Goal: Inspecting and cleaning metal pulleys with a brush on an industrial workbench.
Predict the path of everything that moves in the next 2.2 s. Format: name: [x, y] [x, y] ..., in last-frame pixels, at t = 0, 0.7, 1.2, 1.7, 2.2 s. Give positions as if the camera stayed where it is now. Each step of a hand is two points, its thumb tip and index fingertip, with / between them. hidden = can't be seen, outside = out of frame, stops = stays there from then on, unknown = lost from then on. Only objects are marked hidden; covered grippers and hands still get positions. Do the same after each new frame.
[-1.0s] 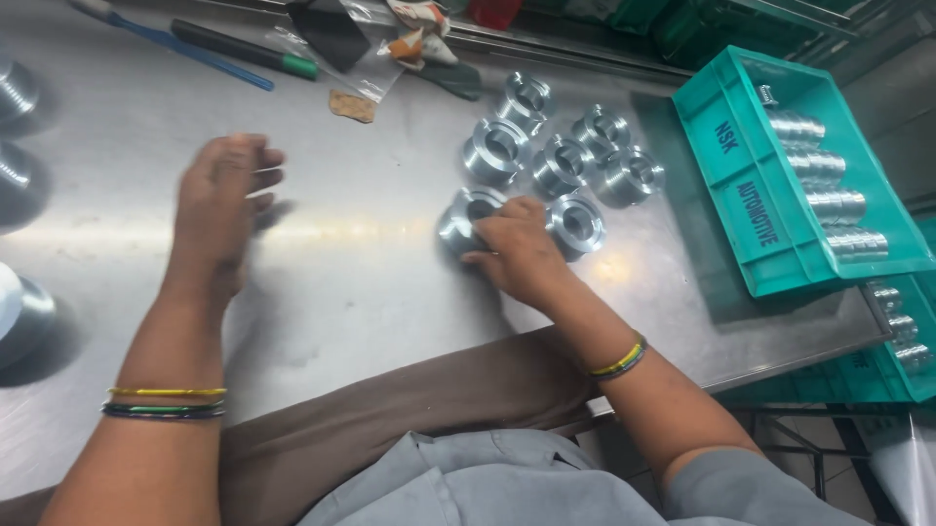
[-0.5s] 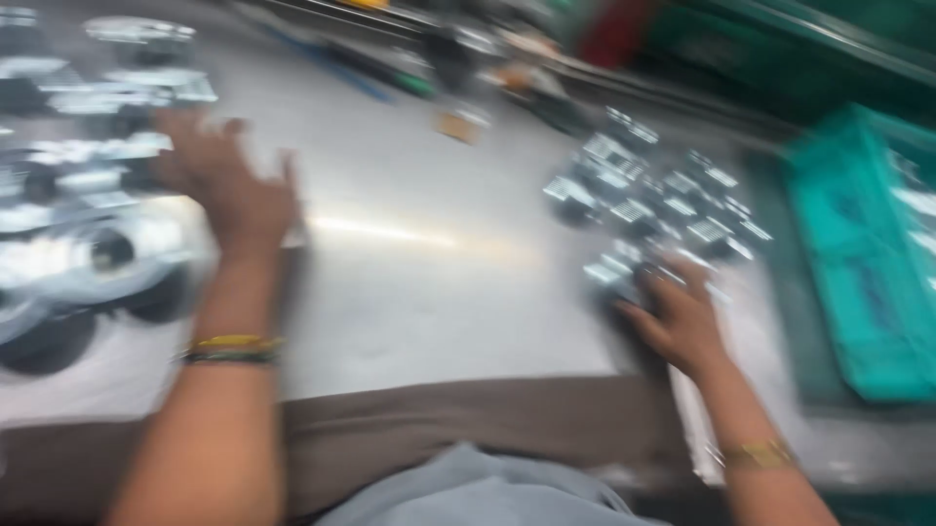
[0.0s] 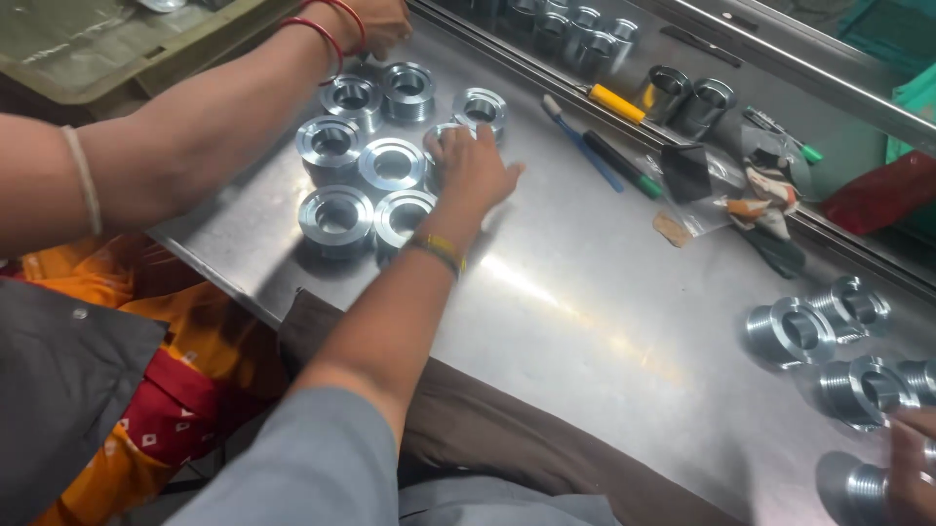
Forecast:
shiny metal pulley: [481, 114] [481, 114] [481, 114] [506, 138] [560, 209]
shiny metal pulley: [408, 91] [408, 91] [423, 77] [457, 115] [499, 184]
shiny metal pulley: [351, 102] [351, 102] [358, 92] [396, 118] [447, 189]
shiny metal pulley: [443, 150] [443, 150] [443, 150] [462, 181] [500, 245]
shiny metal pulley: hidden hidden [387, 45] [425, 79] [475, 134]
left hand: [511, 173]/[475, 125] [470, 94]/[403, 45] [477, 98]/[417, 55] [496, 134]/[457, 90] [486, 167]/[452, 106]

